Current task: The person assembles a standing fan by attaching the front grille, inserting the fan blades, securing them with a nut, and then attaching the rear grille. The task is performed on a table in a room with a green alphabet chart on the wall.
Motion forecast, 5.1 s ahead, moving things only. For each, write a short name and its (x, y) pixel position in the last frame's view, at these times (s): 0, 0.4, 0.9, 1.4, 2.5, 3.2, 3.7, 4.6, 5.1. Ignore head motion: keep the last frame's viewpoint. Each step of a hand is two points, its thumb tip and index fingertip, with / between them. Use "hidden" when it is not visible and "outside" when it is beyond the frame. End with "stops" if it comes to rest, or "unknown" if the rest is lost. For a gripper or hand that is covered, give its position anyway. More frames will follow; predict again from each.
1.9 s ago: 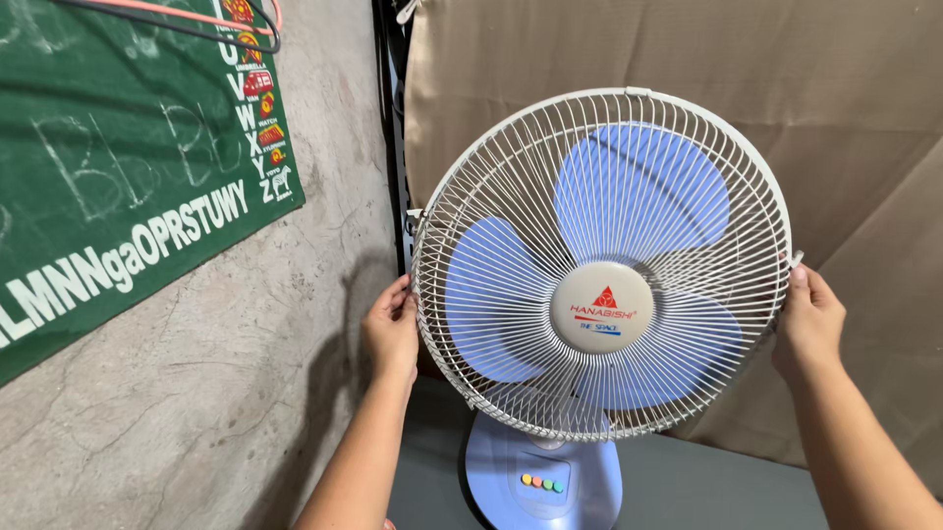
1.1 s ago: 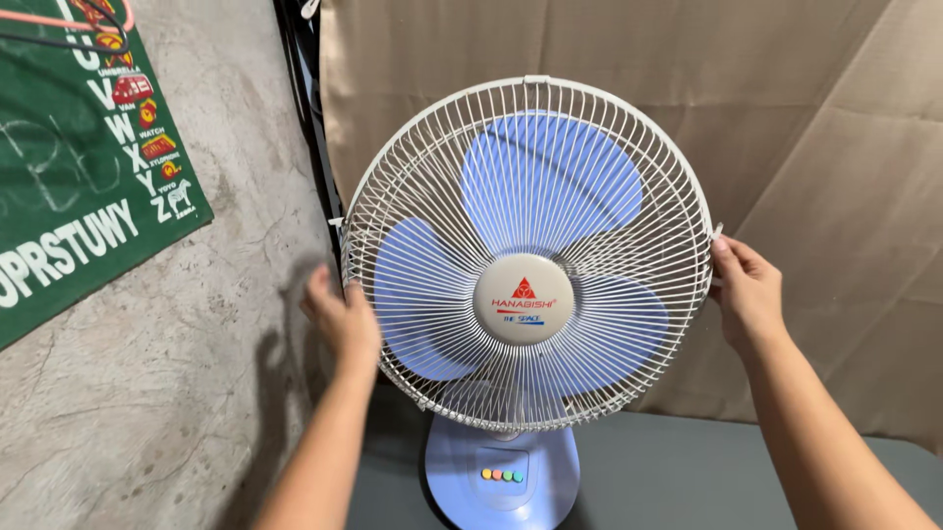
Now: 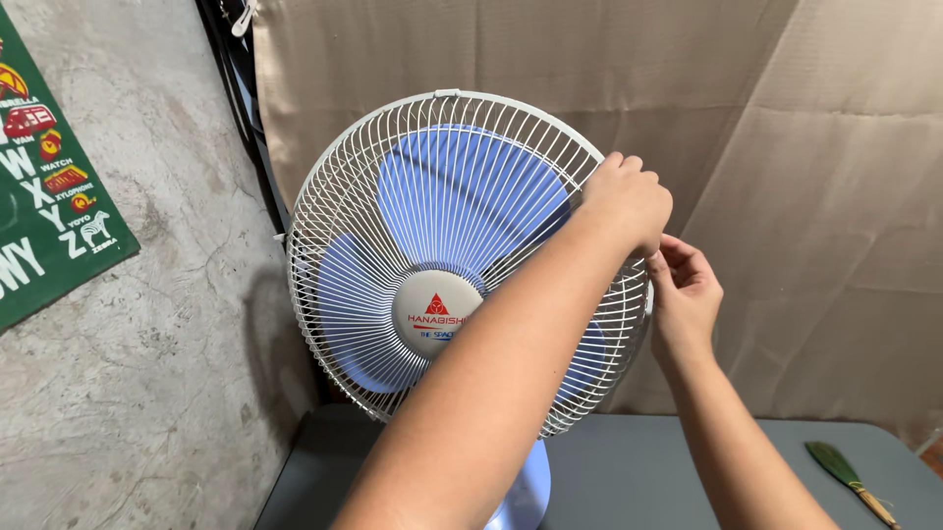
blue table fan with white wire grille: (442, 309) (440, 308) (441, 293) (429, 287) (474, 293) (474, 289) (484, 300) (500, 305) (483, 310)
left hand: (648, 258)/(644, 221) (636, 234)/(637, 216) (530, 379)/(514, 356) (463, 418)/(477, 403) (384, 413)/(384, 408) (369, 408)/(327, 403) (594, 233)/(605, 170) (548, 153)/(495, 94) (534, 160)/(489, 87)
right hand: (652, 250)/(657, 237) (671, 267)/(666, 253) (565, 418)/(559, 412) (558, 428)/(561, 422) (592, 405)/(573, 406) (604, 407)/(578, 406) (604, 375)/(574, 374) (593, 357)/(570, 384) (601, 344)/(605, 320)

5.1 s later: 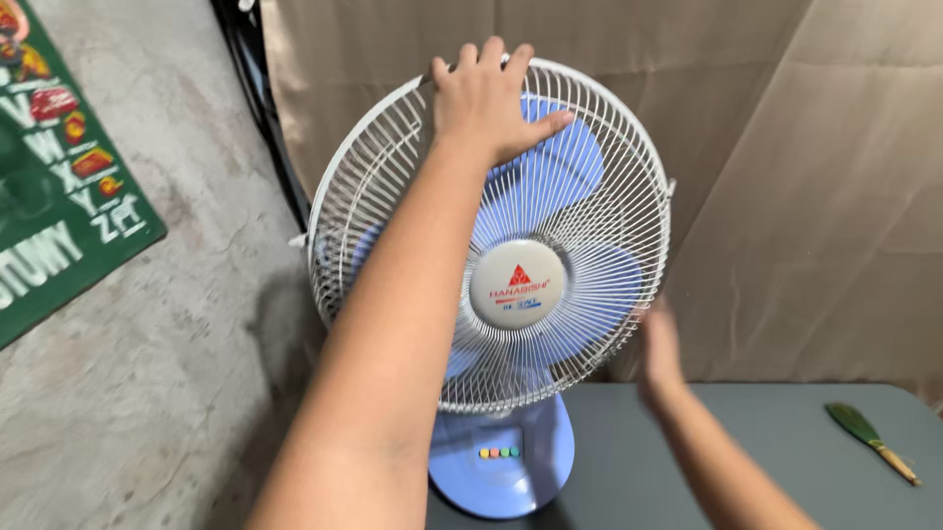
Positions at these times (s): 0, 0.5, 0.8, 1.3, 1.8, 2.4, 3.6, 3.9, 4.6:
blue table fan with white wire grille: (516, 281) (483, 285) (487, 287) (494, 286) (461, 273) (454, 280) (496, 285) (492, 282) (498, 289)
left hand: (570, 123)/(521, 48) (519, 108)/(448, 58) (526, 109)/(452, 61) (515, 102)/(465, 44) (371, 234)/(300, 209) (340, 227)/(304, 224) (399, 364)/(417, 357) (389, 359)/(406, 351) (402, 356)/(426, 358)
right hand: (631, 314)/(632, 290) (682, 179)/(700, 180) (663, 192)/(680, 190) (637, 169)/(667, 137) (481, 152)/(497, 56) (470, 166)/(499, 67) (670, 255)/(725, 227) (680, 315)/(624, 293) (681, 335)/(650, 309)

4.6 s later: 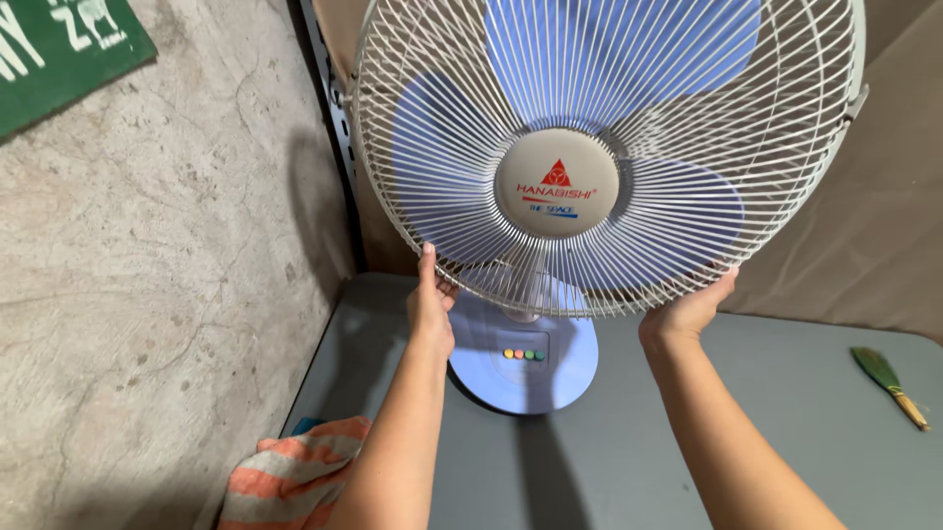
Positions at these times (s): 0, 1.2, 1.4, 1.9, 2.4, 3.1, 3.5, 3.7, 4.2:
blue table fan with white wire grille: (556, 184) (582, 175) (596, 188) (591, 193) (595, 204) (559, 249) stops
left hand: (428, 249)/(451, 256) (448, 245)/(461, 254) (449, 260)/(454, 265) (443, 253)/(454, 252) (458, 265)/(442, 260) (461, 364)/(429, 301) (486, 380)/(461, 321) (486, 388)/(463, 330) (489, 386)/(469, 327)
right hand: (737, 270)/(705, 239) (783, 284)/(730, 264) (769, 269)/(712, 253) (775, 287)/(720, 265) (738, 323)/(733, 305) (645, 404)/(662, 359) (642, 393)/(654, 353) (642, 406)/(653, 364) (641, 403)/(655, 366)

